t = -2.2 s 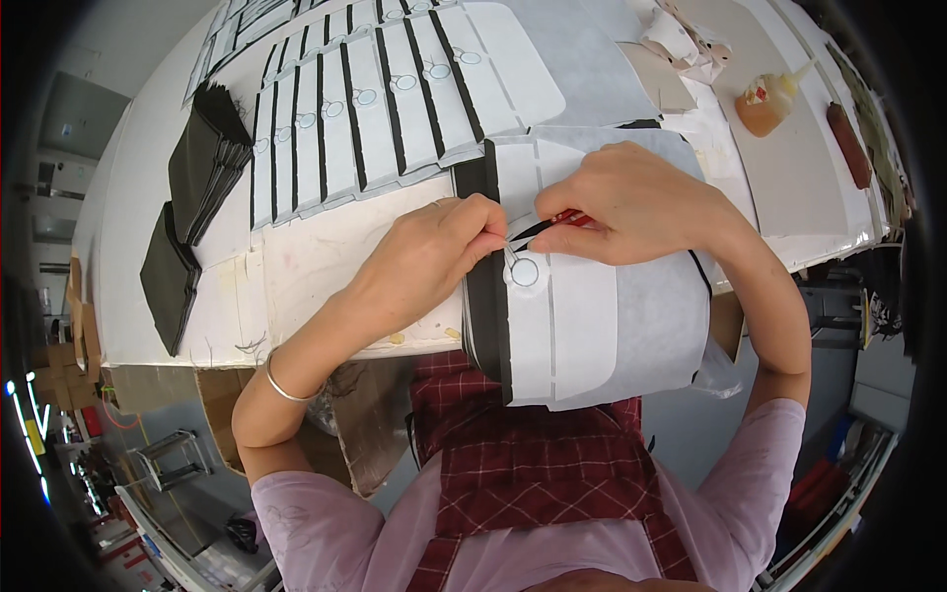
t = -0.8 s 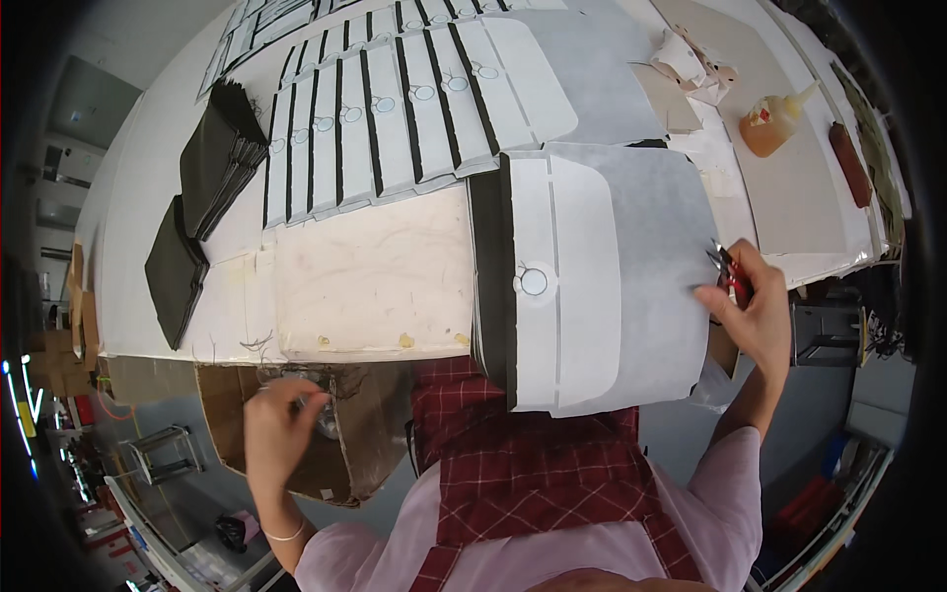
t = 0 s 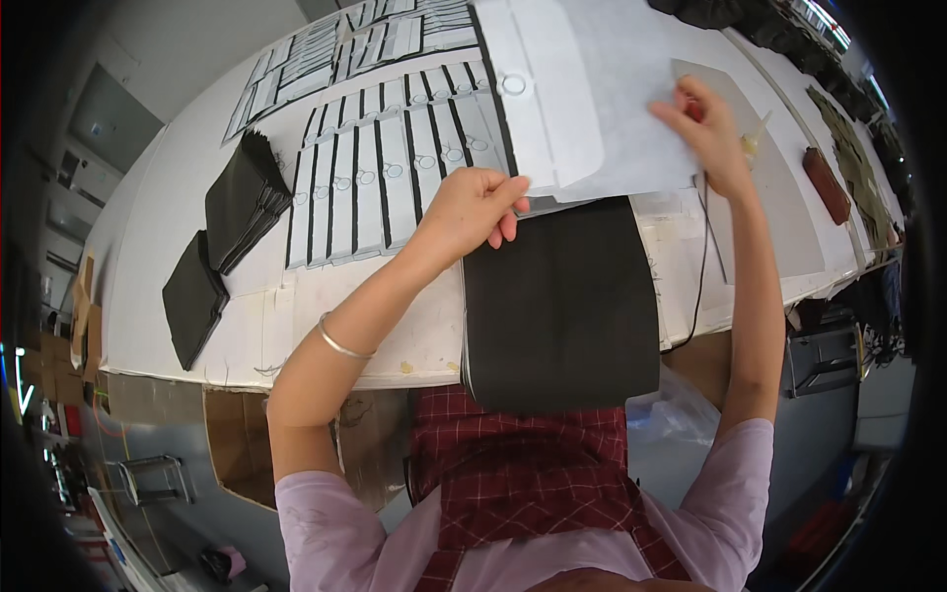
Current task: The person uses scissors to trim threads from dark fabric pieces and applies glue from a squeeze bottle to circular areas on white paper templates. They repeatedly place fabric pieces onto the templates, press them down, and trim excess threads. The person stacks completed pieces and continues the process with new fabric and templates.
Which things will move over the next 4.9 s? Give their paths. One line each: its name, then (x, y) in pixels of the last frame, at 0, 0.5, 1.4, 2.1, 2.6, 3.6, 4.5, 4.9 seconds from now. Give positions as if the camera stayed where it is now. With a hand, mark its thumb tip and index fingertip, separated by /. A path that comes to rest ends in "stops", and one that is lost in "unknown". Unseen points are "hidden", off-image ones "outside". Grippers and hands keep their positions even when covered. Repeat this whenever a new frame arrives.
red-handled thread snips: (692, 108) (646, 137) (666, 310) (677, 298) (636, 395) (653, 320) (660, 367) (523, 408)
black fabric panel with white and grey backing: (595, 92) (574, 153) (567, 146) stops
left hand: (529, 184)/(517, 219) (524, 203)/(497, 232) (640, 272)/(629, 270) (630, 260)/(622, 268) (309, 405)/(304, 388) (613, 282)/(585, 303) (435, 322)/(433, 310) (485, 308)/(483, 298)
right hand: (657, 113)/(691, 122) (624, 146)/(653, 152) (660, 318)/(676, 314) (664, 308)/(671, 307) (625, 384)/(661, 335) (614, 331)/(654, 335) (623, 368)/(655, 360) (539, 402)/(546, 384)

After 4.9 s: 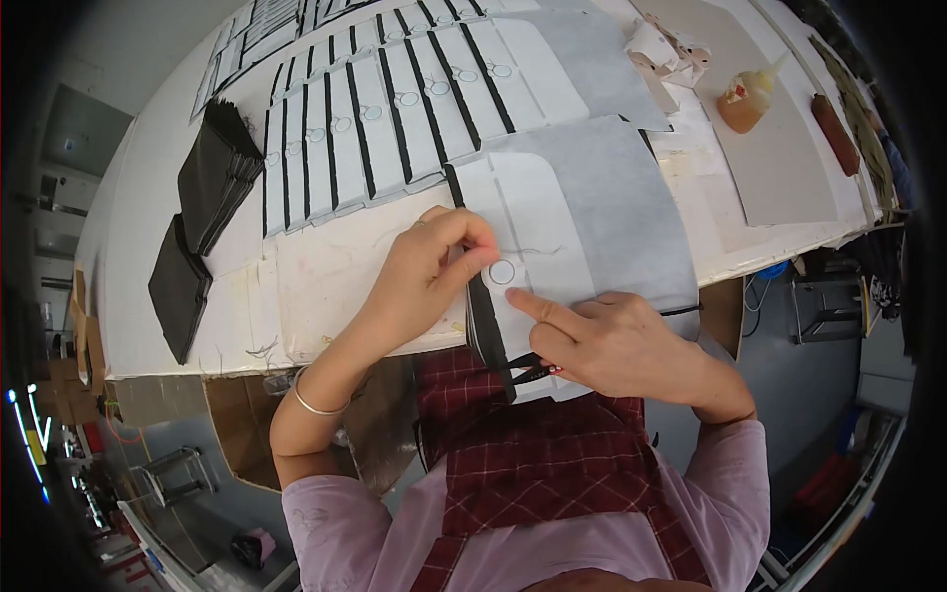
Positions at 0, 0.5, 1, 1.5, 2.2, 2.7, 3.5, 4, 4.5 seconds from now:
red-handled thread snips: (539, 369) (524, 360) (517, 361) (512, 363) (514, 363) (515, 364) stops
left hand: (489, 257)/(486, 246) (476, 268)/(476, 251) (478, 267)/(475, 255) (470, 265)/(468, 254) (480, 266)/(477, 259) (477, 266)/(474, 258) (479, 263)/(473, 257) stops
right hand: (556, 360)/(563, 341) (552, 340)/(563, 336) (549, 339)/(562, 340) stops

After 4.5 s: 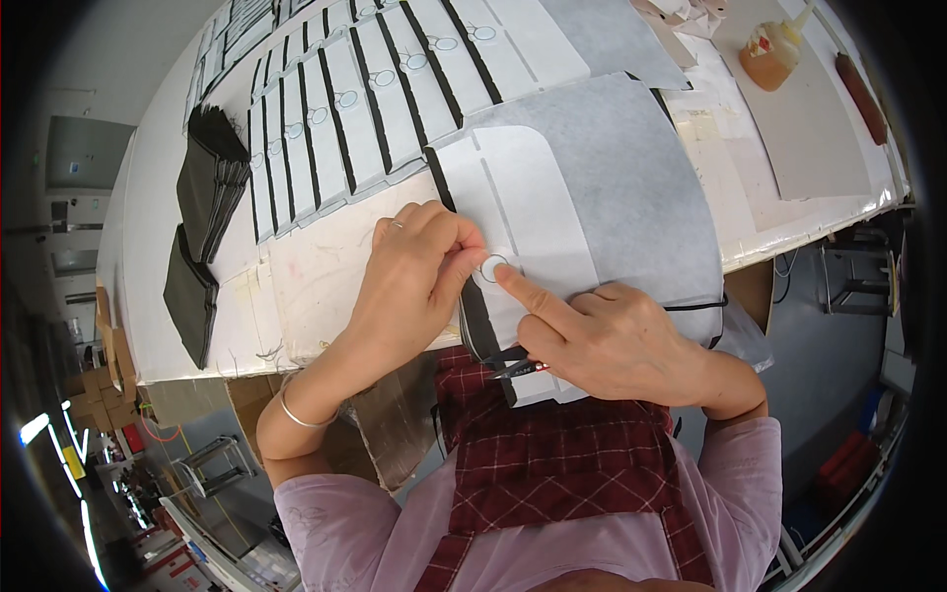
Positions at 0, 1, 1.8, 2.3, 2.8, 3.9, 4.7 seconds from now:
red-handled thread snips: (527, 366) (532, 368) (551, 208) (536, 198) (531, 196) (710, 185) (679, 5)
black fabric panel with white and grey backing: (584, 235) (584, 235) (584, 235) (584, 235) (584, 235) (590, 237) (615, 31)
left hand: (476, 249)/(466, 245) (438, 261)/(424, 256) (459, 245)/(453, 238) (465, 243)/(466, 234) (468, 235)/(468, 232) (478, 379)/(484, 393) (549, 90)/(526, 130)
right hand: (551, 339)/(569, 339) (549, 339)/(572, 338) (527, 254)/(579, 207) (510, 239)/(566, 193) (498, 240)/(560, 196) (668, 228)/(722, 210) (657, 13)/(694, 16)

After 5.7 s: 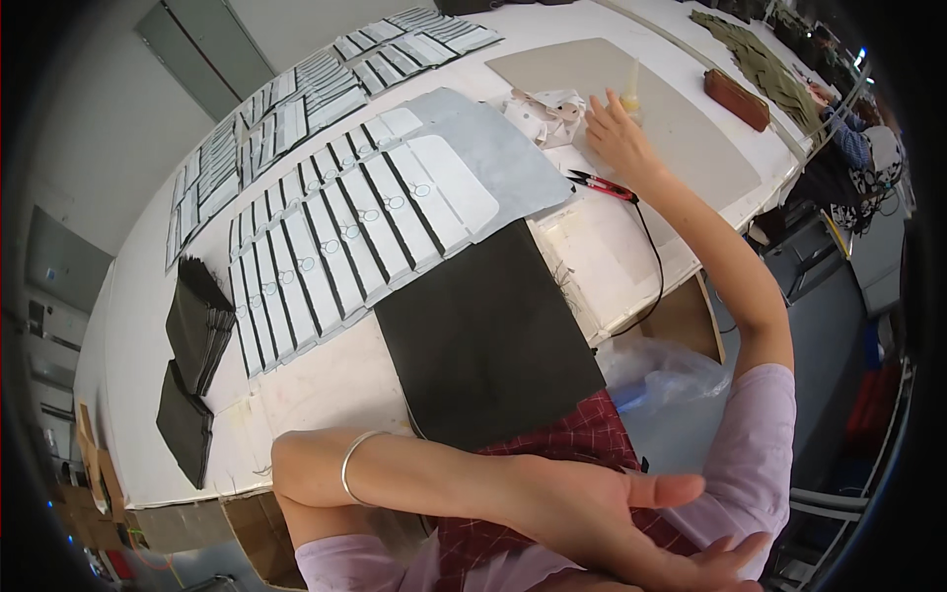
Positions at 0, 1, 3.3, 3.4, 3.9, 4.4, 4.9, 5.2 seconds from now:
squeeze bottle of amber glue: (629, 112) (476, 95) (457, 84) (449, 88) (454, 87) (468, 117) stops
left hand: (691, 484)/(732, 508) (479, 274)/(441, 223) stops
right hand: (602, 141)/(589, 125) (476, 84)/(478, 80) (451, 78)/(464, 71) (436, 89)/(452, 77) (442, 89)/(457, 73) (462, 107)/(469, 103) stops

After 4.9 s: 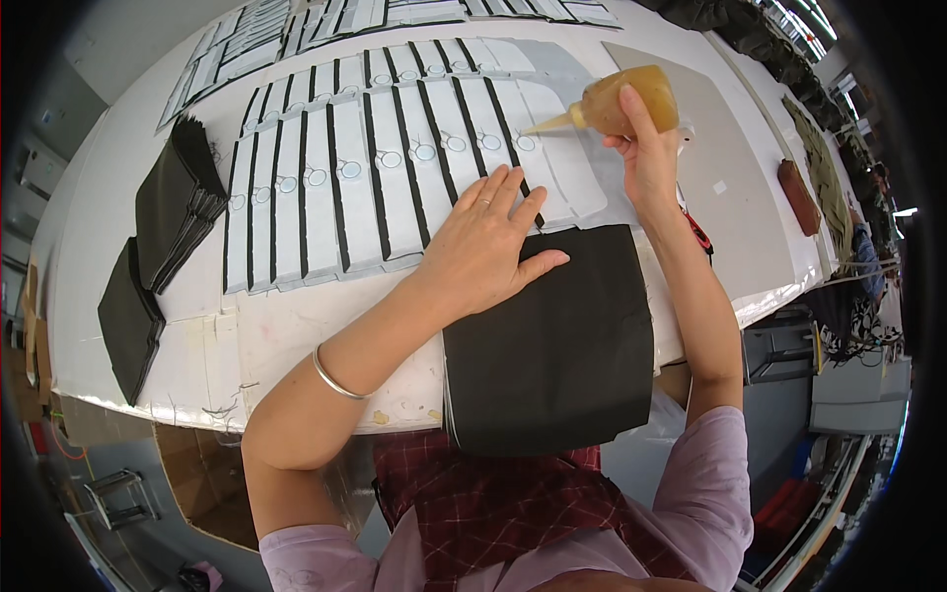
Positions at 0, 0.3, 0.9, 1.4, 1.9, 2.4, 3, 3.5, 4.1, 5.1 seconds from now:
squeeze bottle of amber glue: (624, 104) (618, 104) (612, 101) (634, 80) (585, 85) (574, 80) (559, 72) (546, 76) (591, 56) (518, 79)
right hand: (629, 90)/(620, 86) (621, 89)/(615, 85) (614, 85)/(607, 83) (652, 61)/(617, 59) (583, 68)/(575, 71) (568, 67)/(561, 64) (560, 54)/(551, 54) (540, 60)/(535, 61) (617, 33)/(568, 31) (507, 65)/(510, 61)

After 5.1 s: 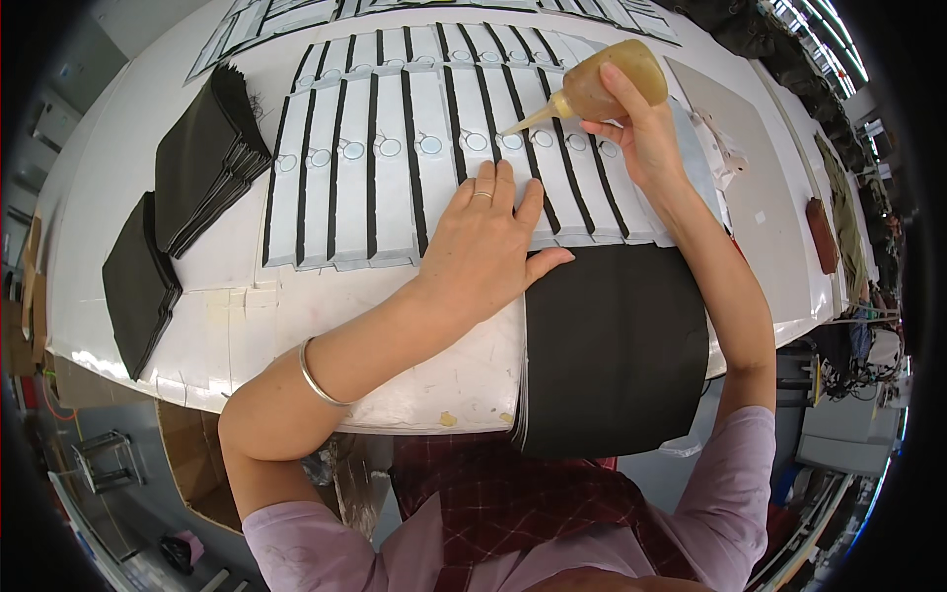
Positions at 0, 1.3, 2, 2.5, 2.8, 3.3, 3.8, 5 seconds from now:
squeeze bottle of amber glue: (611, 84) (592, 73) (571, 77) (626, 33) (547, 62) (526, 74) (550, 43) (513, 32)
left hand: (562, 254)/(532, 183) (552, 269)/(511, 195) (555, 272)/(511, 197) (470, 261)/(443, 193) (458, 265)/(436, 193) (461, 268)/(435, 193) (450, 250)/(408, 183) (449, 254)/(401, 187)
right hand: (608, 69)/(601, 64) (594, 55)/(580, 57) (559, 76)/(556, 57) (646, 19)/(600, 15) (547, 44)/(537, 45) (519, 59)/(514, 55) (554, 22)/(534, 28) (514, 6)/(495, 19)

